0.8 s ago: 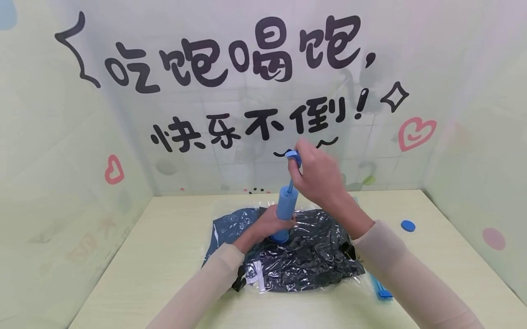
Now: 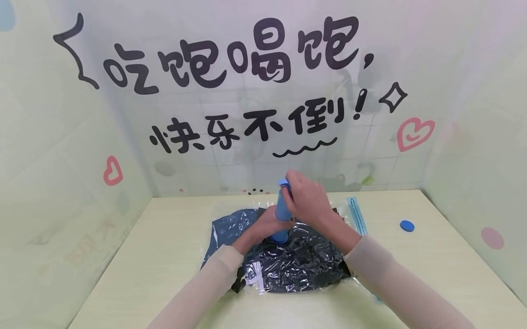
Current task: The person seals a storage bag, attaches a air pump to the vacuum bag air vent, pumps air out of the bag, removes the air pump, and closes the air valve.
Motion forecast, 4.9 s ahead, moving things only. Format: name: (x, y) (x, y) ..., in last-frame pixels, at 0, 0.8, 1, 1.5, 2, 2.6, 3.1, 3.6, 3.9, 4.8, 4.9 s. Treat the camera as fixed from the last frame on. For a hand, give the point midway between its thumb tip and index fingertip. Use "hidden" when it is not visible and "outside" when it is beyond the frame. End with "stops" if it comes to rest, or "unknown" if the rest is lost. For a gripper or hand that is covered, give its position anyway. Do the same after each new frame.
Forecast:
left hand: (287, 220) (288, 213) (287, 215) (286, 217) (264, 234) unknown
right hand: (280, 188) (271, 198) (270, 199) (270, 200) (271, 201) (272, 200) (271, 201) (270, 202) (270, 204) (273, 196) (273, 196)

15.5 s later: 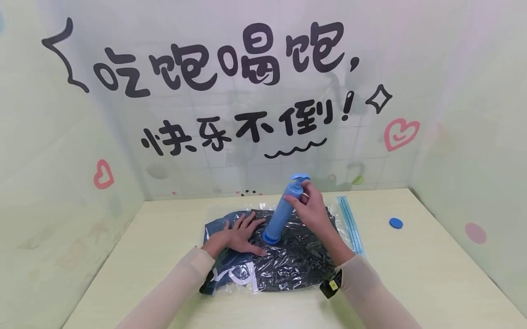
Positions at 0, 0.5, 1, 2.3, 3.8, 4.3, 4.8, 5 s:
blue hand air pump: (284, 210) (285, 206) (323, 199) (373, 230) (373, 230) (386, 232) stops
right hand: (282, 191) (283, 184) (313, 169) (357, 208) (360, 208) unknown

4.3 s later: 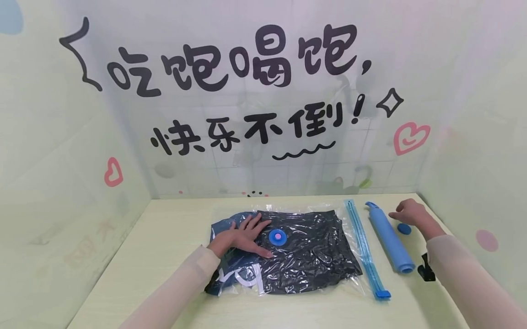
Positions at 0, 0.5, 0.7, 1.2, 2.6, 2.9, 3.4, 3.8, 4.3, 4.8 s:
round blue valve cap: (404, 228) (404, 228) (404, 227) (404, 228) (399, 212) (390, 208) (381, 204) (374, 202) (363, 201) (345, 202)

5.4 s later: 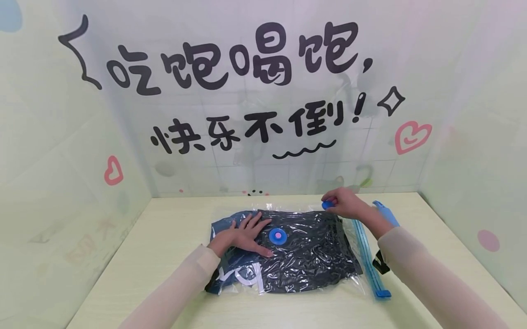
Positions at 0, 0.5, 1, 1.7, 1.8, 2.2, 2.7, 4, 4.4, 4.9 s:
round blue valve cap: (328, 205) (310, 209) (288, 223) (278, 234) stops
right hand: (316, 206) (298, 211) (277, 224) (267, 234) (267, 234) (266, 235) (267, 236) (267, 236) (268, 237) (264, 233)

